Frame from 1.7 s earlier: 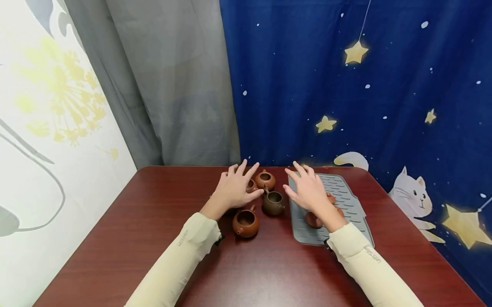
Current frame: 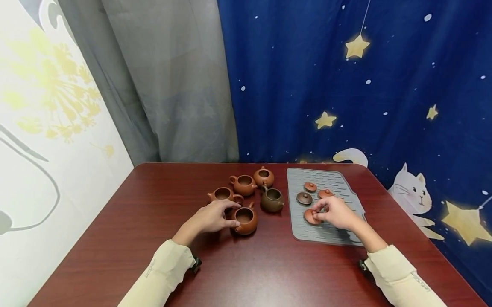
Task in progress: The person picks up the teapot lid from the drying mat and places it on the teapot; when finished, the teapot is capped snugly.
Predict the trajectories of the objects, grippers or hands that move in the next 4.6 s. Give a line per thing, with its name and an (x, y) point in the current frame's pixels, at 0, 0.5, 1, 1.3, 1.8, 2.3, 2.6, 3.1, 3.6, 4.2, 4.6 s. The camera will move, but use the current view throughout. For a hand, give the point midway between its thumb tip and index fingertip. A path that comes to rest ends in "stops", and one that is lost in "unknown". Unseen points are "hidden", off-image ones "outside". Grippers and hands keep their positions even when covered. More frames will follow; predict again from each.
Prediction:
reddish-brown clay teapot lid: (313, 217) (312, 216) (313, 216) (308, 215) (295, 211) (277, 208) (266, 211) (252, 212) (245, 213) stops
right hand: (309, 215) (308, 215) (308, 214) (304, 212) (291, 209) (273, 207) (263, 209) (249, 210) (242, 210) stops

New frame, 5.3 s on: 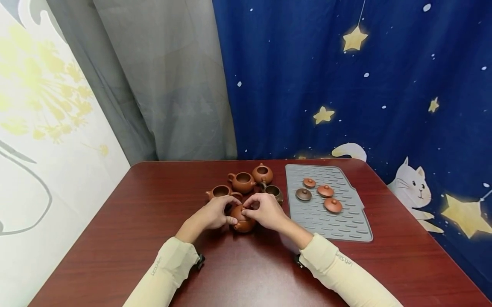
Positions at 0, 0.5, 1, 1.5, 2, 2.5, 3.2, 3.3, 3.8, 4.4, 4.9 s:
reddish-brown clay teapot lid: (333, 205) (333, 205) (333, 205) (332, 205) (332, 205) (332, 205) (328, 204) (326, 203) (308, 197) (286, 192) (264, 185)
left hand: (235, 215) (235, 214) (223, 197) (218, 192) stops
right hand: (238, 210) (258, 205) (285, 204) (315, 201) (328, 203) (328, 205) (325, 201) (322, 200) (305, 194) (283, 188) (262, 180)

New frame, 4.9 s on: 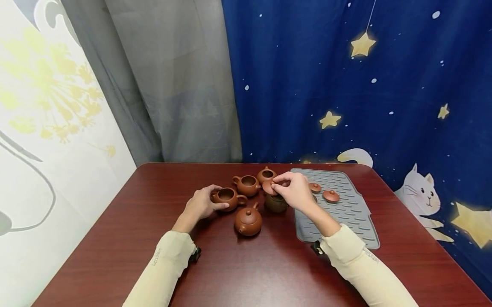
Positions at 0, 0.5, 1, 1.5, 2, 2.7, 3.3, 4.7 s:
reddish-brown clay teapot lid: (271, 188) (252, 183) (235, 186) (229, 188) (225, 193) (224, 194) (224, 194) hidden
left hand: (221, 196) (220, 196) (220, 197) (220, 196) (219, 196) (220, 197) (220, 197) (241, 184)
right hand: (268, 183) (247, 181) (232, 184) (225, 186) (221, 190) (220, 191) (224, 191) (276, 175)

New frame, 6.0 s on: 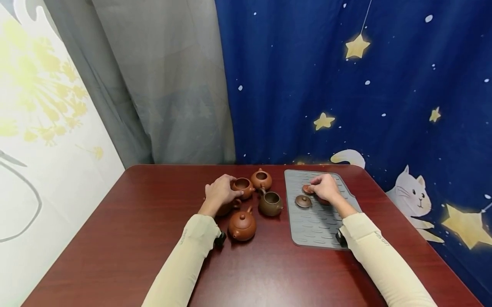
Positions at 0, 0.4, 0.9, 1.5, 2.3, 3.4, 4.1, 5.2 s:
reddish-brown clay teapot lid: (324, 199) (324, 199) (325, 198) (325, 198) (310, 188) (267, 179) (251, 180) (243, 183)
right hand: (306, 185) (314, 188) (319, 194) (321, 194) (306, 184) (263, 175) (247, 177) (238, 179)

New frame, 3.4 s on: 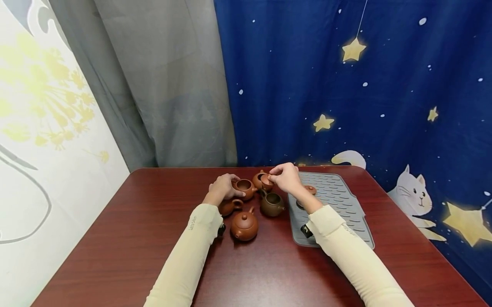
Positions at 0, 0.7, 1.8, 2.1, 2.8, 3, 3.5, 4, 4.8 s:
reddish-brown clay teapot lid: (268, 179) (252, 181) (244, 184) stops
left hand: (237, 187) (237, 187) (237, 188) (237, 188) (237, 187) (237, 187) (237, 187) (237, 187) (245, 179)
right hand: (264, 176) (248, 178) (239, 180) (238, 181) (239, 182) (242, 179) (259, 173) (278, 170) (298, 177)

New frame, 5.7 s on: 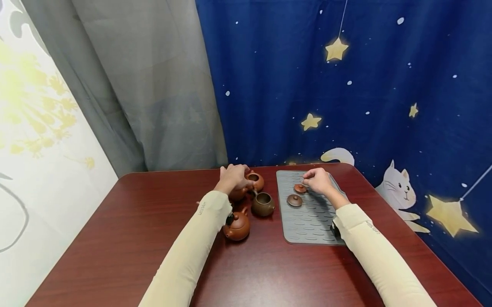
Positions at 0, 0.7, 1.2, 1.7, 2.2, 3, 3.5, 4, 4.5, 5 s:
small orange-brown clay teapot lid: (300, 188) (300, 188) (299, 188) (299, 188) (298, 187) (278, 178) (269, 173) (259, 174) (254, 176) (253, 178)
right hand: (300, 180) (300, 183) (300, 184) (297, 188) (295, 186) (275, 177) (266, 173) (257, 173) (251, 174) (249, 176)

